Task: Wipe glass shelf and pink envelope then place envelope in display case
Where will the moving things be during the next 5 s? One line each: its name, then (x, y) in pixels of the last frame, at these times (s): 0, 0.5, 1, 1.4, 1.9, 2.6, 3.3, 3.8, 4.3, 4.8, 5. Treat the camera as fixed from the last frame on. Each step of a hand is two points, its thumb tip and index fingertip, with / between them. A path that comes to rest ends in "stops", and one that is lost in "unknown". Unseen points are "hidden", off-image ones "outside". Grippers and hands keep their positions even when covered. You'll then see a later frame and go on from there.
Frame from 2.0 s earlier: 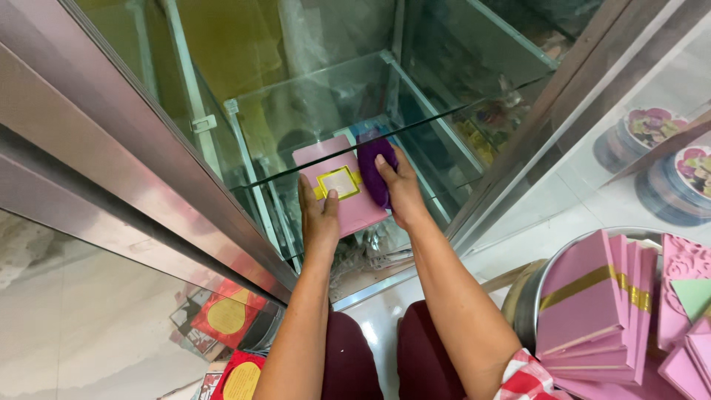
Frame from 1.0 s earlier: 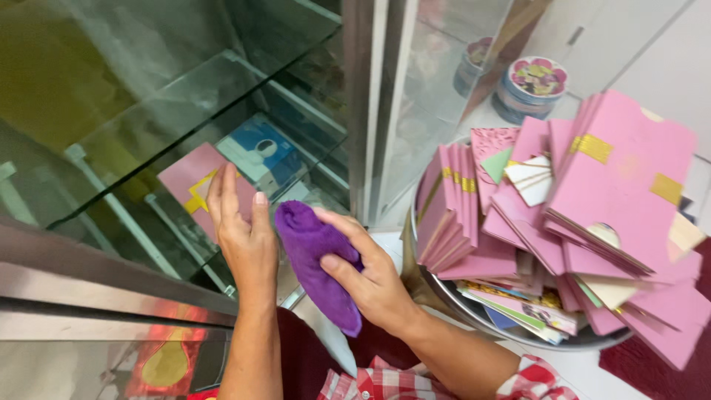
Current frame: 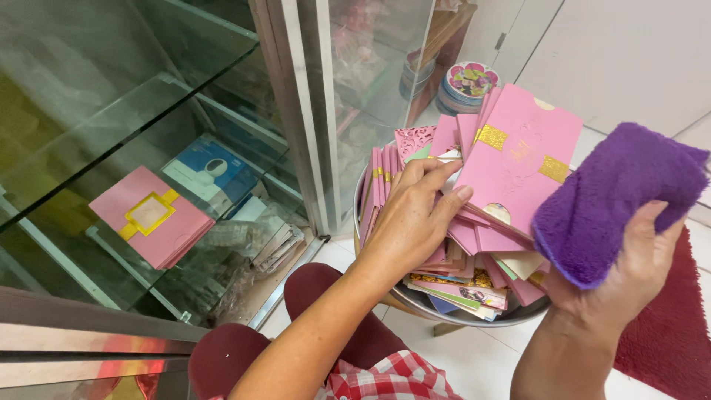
purple cleaning cloth: (617, 200) (597, 199) (571, 199) (565, 195) (609, 180) (249, 231) (215, 207) (206, 201) (200, 269) (233, 205) (224, 256)
pink envelope with gold band: (522, 153) (511, 152) (509, 153) (505, 153) (420, 98) (240, 190) (205, 236) (213, 244) (199, 231) (207, 233) (195, 229)
left hand: (464, 191)/(459, 162) (461, 190)/(450, 157) (464, 190)/(462, 173) (456, 190)/(455, 180) (368, 167)/(366, 151) (224, 275)/(215, 256) (190, 298)/(186, 274) (201, 297)/(200, 273) (181, 289)/(179, 268) (187, 292)/(184, 270) (180, 289)/(177, 267)
right hand: (656, 199)/(679, 169) (634, 200)/(653, 164) (600, 199)/(620, 164) (595, 189)/(607, 161) (644, 192)/(684, 156) (251, 255)/(242, 211) (222, 230)/(199, 199) (220, 222)/(189, 194) (216, 285)/(178, 263) (238, 227)/(219, 196) (253, 270)/(204, 252)

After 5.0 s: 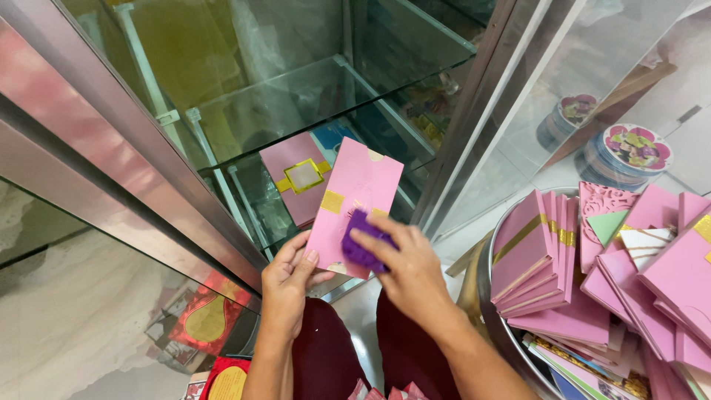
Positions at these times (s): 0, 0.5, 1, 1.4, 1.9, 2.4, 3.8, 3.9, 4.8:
purple cleaning cloth: (366, 241) (400, 203) (355, 237) (379, 182) (352, 244) (368, 232) (353, 170) (352, 170) (354, 180)
pink envelope with gold band: (354, 208) (367, 215) (374, 214) (366, 228) (355, 208) (352, 205) (301, 176) stops
left hand: (315, 253)/(316, 232) (324, 260)/(324, 238) (329, 261)/(330, 240) (328, 265)/(330, 243) (317, 254)/(318, 235) (316, 254)/(314, 234) (303, 213)/(279, 202) (304, 214)/(279, 203) (309, 219)/(280, 207)
right hand: (382, 263)/(356, 231) (392, 225)/(392, 192) (359, 257)/(342, 227) (373, 202)/(372, 169) (363, 264)/(338, 235) (376, 255)/(358, 222) (340, 164)/(355, 139) (339, 166)/(353, 139) (344, 176)/(353, 152)

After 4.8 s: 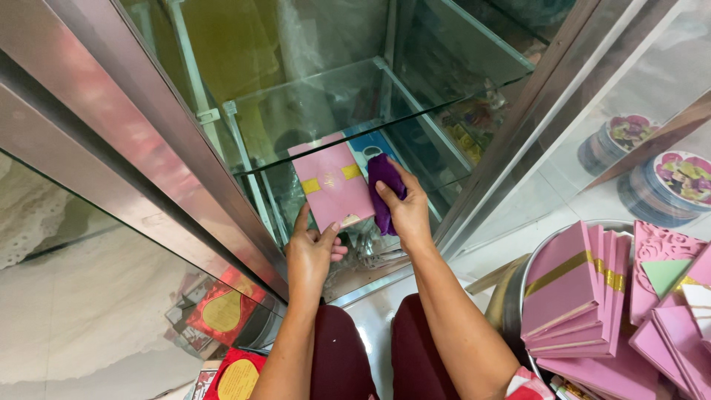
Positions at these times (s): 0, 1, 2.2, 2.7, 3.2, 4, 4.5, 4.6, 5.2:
purple cleaning cloth: (384, 189) (404, 214) outside outside outside outside (637, 355) (573, 307) (393, 270)
pink envelope with gold square frame: outside outside outside outside outside (665, 276) (488, 224) (458, 214) (404, 215)
left hand: (336, 224)/(307, 209) (337, 224)/(310, 206) outside/(700, 304) outside outside/(708, 285) (607, 292)/(610, 269) (427, 272)/(435, 248) (401, 269)/(406, 242) (347, 272)/(348, 247)
right hand: (375, 184)/(387, 159) (395, 218)/(411, 184) outside outside outside outside (609, 364)/(687, 329) (551, 319)/(606, 284) (410, 291)/(386, 261)

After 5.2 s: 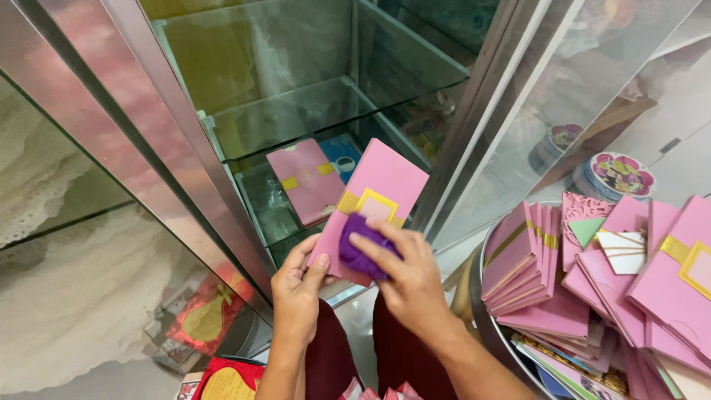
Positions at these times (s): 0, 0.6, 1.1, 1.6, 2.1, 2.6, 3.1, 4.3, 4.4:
purple cleaning cloth: (364, 247) (347, 239) (361, 199) (377, 177) (355, 224) (352, 234) (405, 186) (384, 230) (403, 213)
pink envelope with gold square frame: (374, 211) (361, 217) (359, 226) (363, 227) (354, 216) (356, 216) (362, 216) (393, 219) (393, 226)
left hand: (325, 257)/(324, 237) (321, 258)/(321, 242) (323, 262)/(323, 245) (324, 263)/(325, 246) (318, 258)/(317, 242) (317, 259)/(314, 242) (319, 257)/(316, 240) (347, 246)/(353, 230) (347, 251)/(354, 234)
right hand: (381, 266)/(357, 236) (365, 259)/(336, 228) (369, 220)/(354, 186) (376, 197)/(369, 164) (373, 242)/(344, 214) (376, 257)/(341, 227) (399, 204)/(397, 175) (393, 249)/(376, 219) (406, 234)/(398, 200)

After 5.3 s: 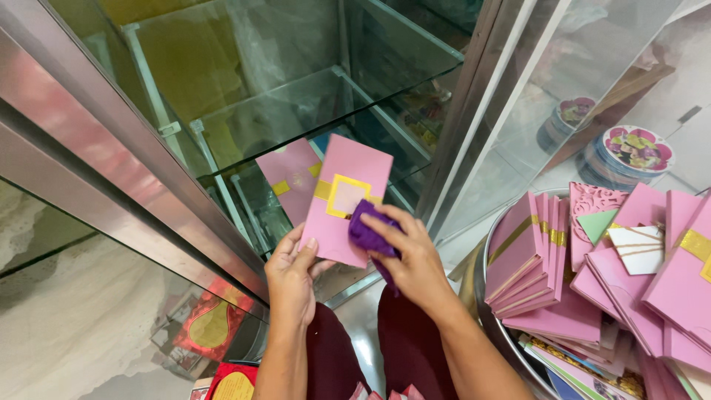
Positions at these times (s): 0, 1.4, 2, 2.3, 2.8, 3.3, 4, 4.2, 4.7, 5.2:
purple cleaning cloth: (373, 231) (349, 176) (354, 176) (342, 174) (338, 175) (359, 184) (424, 245) (492, 266) outside outside
pink envelope with gold square frame: (348, 198) (296, 178) (296, 180) (301, 177) stops
left hand: (314, 241)/(312, 225) (302, 215)/(275, 209) (295, 200)/(263, 192) (297, 185)/(265, 173) (294, 192)/(266, 179) (295, 194)/(269, 179) (385, 206)/(383, 176) (451, 219)/(461, 196) (606, 281)/(629, 256) (670, 300)/(666, 251)
right hand: (373, 251)/(364, 218) (343, 172)/(352, 147) (347, 168)/(356, 147) (334, 166)/(337, 146) (331, 168)/(331, 151) (355, 183)/(363, 153) (416, 259)/(432, 218) (482, 285)/(505, 244) outside outside

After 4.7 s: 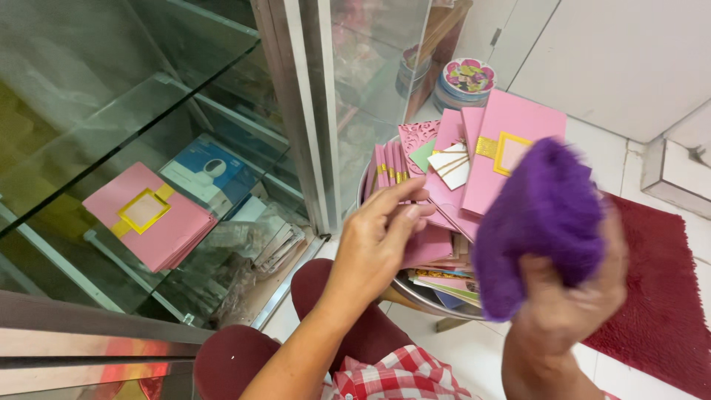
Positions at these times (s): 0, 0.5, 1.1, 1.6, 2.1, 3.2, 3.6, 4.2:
purple cleaning cloth: (539, 222) (644, 194) (617, 183) (597, 182) (530, 184) (208, 267) (232, 194) (218, 192)
pink envelope with gold square frame: (514, 154) (514, 154) (514, 160) (488, 169) (441, 189) (216, 231) (218, 236) (227, 237)
left hand: (415, 207)/(427, 179) (465, 202)/(457, 163) (467, 195)/(449, 147) (431, 184)/(434, 165) (383, 216)/(378, 184) (190, 288)/(166, 261) (188, 285)/(165, 259) (196, 284)/(175, 263)
right hand: (531, 247)/(594, 201) (670, 199)/(700, 170) (632, 182)/(659, 153) (613, 181)/(635, 154) (541, 191)/(578, 140) (241, 279)/(188, 264) (237, 211)/(213, 179) (221, 210)/(200, 178)

